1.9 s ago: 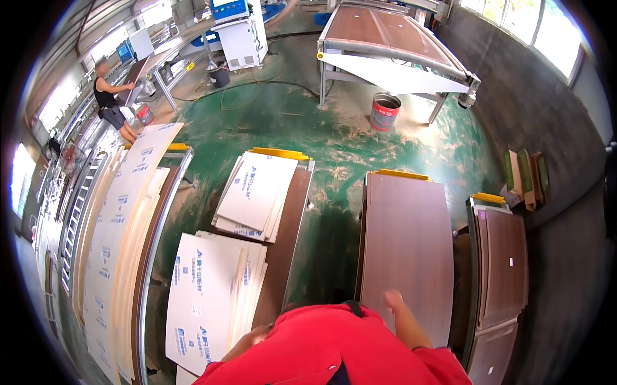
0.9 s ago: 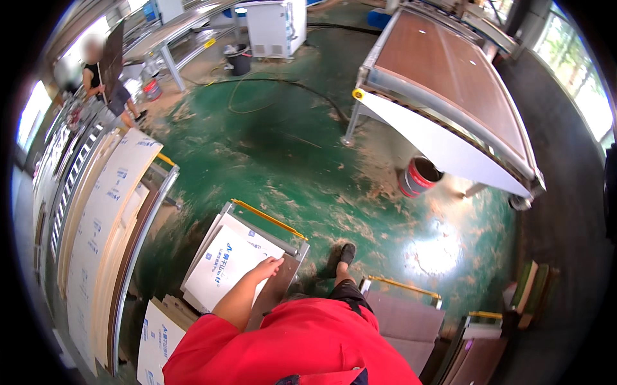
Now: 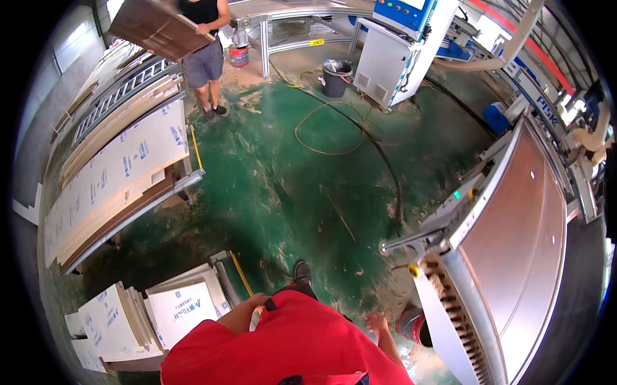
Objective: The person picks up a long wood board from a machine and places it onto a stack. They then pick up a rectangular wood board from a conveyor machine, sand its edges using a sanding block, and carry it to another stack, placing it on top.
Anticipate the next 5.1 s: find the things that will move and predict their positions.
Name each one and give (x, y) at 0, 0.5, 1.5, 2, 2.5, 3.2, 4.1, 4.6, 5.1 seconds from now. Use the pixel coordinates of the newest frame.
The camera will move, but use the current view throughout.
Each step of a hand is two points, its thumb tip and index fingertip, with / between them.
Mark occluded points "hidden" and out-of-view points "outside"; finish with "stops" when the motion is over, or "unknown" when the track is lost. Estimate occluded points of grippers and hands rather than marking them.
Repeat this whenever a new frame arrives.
long narrow brown wood strip: hidden hidden hidden (306, 13) (306, 13) (307, 13) (319, 29) (314, 21) (268, 19)
left hand: (268, 307)/(275, 299) (288, 194)/(284, 199) (305, 82)/(303, 87) (278, 45)/(274, 48) (264, 19)/(259, 16) (270, 10)/(267, 9) (280, 25)/(275, 24) (274, 27)/(270, 27) (244, 33)/(238, 34)
right hand: (371, 314)/(365, 315) (373, 255)/(370, 260) (378, 110)/(378, 114) (337, 70)/(337, 73) (308, 40)/(308, 42) (301, 25)/(300, 28) (311, 14)/(309, 15) (300, 2)/(299, 3) outside/(255, 1)

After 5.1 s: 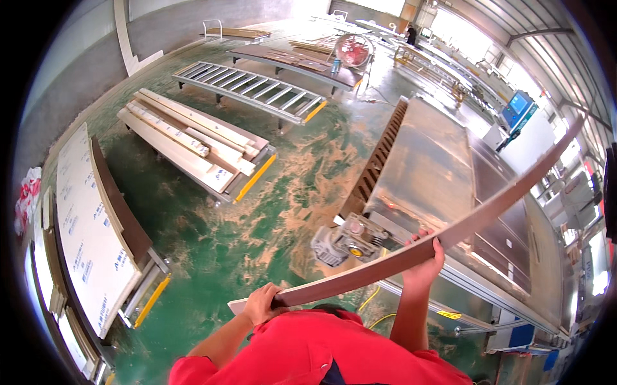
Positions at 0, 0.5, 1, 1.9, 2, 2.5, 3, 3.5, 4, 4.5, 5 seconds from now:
long narrow brown wood strip: (429, 247) (344, 166) (336, 108) (399, 77) (403, 76) (410, 71) (413, 66) (420, 64) (413, 58) (401, 48) (383, 40)
left hand: (287, 311)/(282, 291) (235, 252)/(226, 239) (247, 167)/(240, 157) (342, 84)/(339, 81) (348, 82)/(344, 79) (363, 74)/(361, 73) (380, 64)/(378, 62) (391, 64)/(389, 63) (393, 56)/(390, 54) (392, 50)/(389, 48) (383, 41)/(380, 40)
right hand: (438, 242)/(431, 231) (331, 150)/(324, 149) (323, 92)/(318, 93) (391, 59)/(389, 60) (393, 59)/(392, 60) (401, 56)/(399, 57) (409, 55)/(408, 55) (414, 56)/(412, 56) (412, 49)/(410, 50) (401, 43)/(399, 43) (385, 36)/(383, 36)

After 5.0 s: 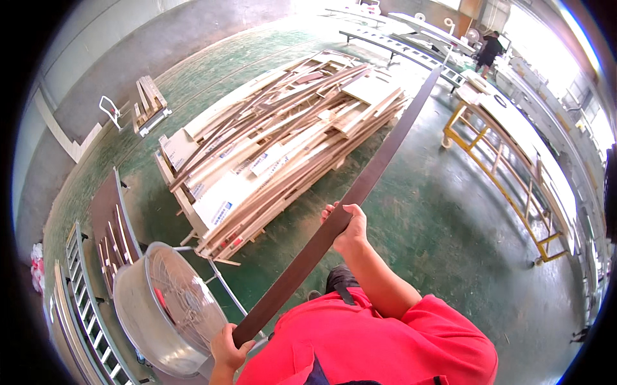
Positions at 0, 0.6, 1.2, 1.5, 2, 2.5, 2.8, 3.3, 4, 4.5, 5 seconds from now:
long narrow brown wood strip: (357, 194) (320, 123) (284, 107) (259, 111) (256, 125) (273, 122) (273, 122) (273, 122) hidden hidden hidden
left hand: (256, 341)/(237, 330) (246, 191)/(231, 184) (217, 125)/(208, 122) (202, 136)/(195, 130) (204, 149)/(199, 147) (272, 167)/(271, 172) (236, 178)/(233, 182) (301, 195)/(297, 196) (418, 257)/(415, 251) (439, 379)/(438, 375) outside
right hand: (345, 206)/(337, 205) (311, 115)/(304, 117) (279, 93)/(273, 100) (292, 129)/(292, 132) (349, 167)/(351, 173) (322, 152)/(324, 157) (339, 174)/(339, 179) (364, 249)/(363, 253) (335, 347)/(331, 344) (329, 355)/(327, 350) outside

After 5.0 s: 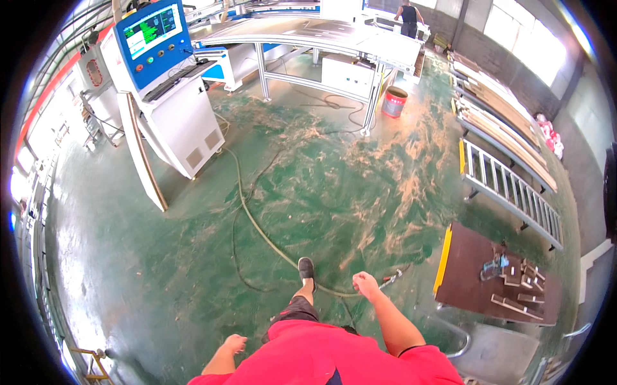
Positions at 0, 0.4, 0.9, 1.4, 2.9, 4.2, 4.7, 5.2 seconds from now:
rectangular brown wood boards with white labels: hidden (322, 33) (322, 33) (322, 33) (318, 34) (331, 32) (329, 36) (339, 33)
left hand: (248, 341)/(246, 345) (286, 203)/(284, 206) (297, 152)/(292, 157) (293, 140)/(292, 144) (287, 34)/(281, 37) (301, 31)/(298, 34) (296, 33)/(291, 37) (305, 25)/(301, 28)
right hand: (355, 280)/(355, 281) (389, 265)/(387, 268) (378, 179)/(378, 183) (351, 89)/(350, 91) (358, 44)/(362, 45) (362, 41)/(369, 43) (359, 37)/(364, 41) (368, 38)/(373, 41)

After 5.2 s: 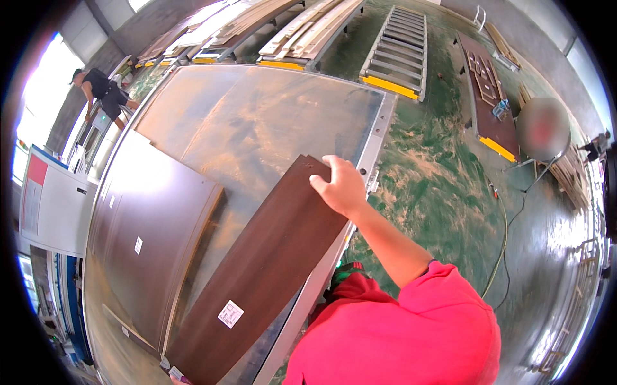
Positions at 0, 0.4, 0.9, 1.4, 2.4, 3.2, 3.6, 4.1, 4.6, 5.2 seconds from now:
rectangular brown wood boards with white labels: (249, 287) (337, 265) (442, 247) (506, 170) (492, 67) (476, 34) (469, 25) (461, 16) (463, 15) (465, 30)
left hand: (167, 362)/(174, 368) (163, 322)/(159, 324) (252, 188)/(239, 204) (397, 85)/(372, 97) (434, 23)/(420, 23) (433, 9)/(426, 11) (432, 2)/(425, 2) outside outside (458, 21)/(455, 19)
right hand: (317, 177)/(329, 160) (441, 191)/(448, 182) (506, 255)/(509, 254) (539, 215)/(539, 216) (530, 109)/(530, 113) (511, 56)/(513, 59) (500, 45)/(501, 49) (487, 32)/(489, 36) (481, 33)/(483, 38) (472, 41)/(474, 44)

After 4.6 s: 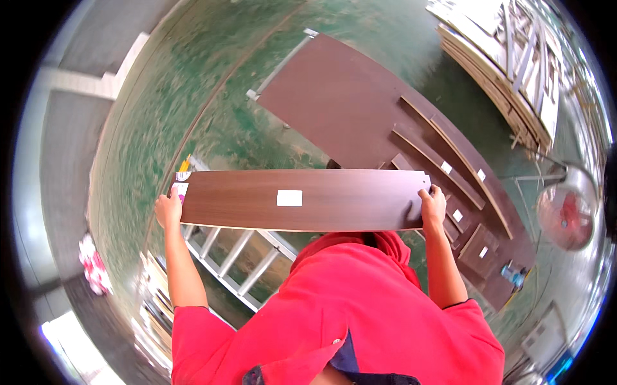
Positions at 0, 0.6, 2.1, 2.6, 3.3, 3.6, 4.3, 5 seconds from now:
rectangular brown wood boards with white labels: (299, 199) (295, 142) (317, 138) (318, 141) (337, 133) stops
left hand: (174, 186)/(167, 201) (231, 89)/(220, 93) (270, 79)/(268, 84) (274, 79)/(273, 86) (266, 132)/(263, 134) (299, 115)/(296, 117) (325, 163)/(322, 159) (388, 209)/(388, 200)
right hand: (423, 191)/(434, 186) (373, 168)/(386, 170) (374, 164)/(386, 170) (331, 172)/(337, 172) (304, 220)/(307, 224) (297, 219)/(298, 221) (289, 252)/(285, 253) (313, 306)/(309, 302)

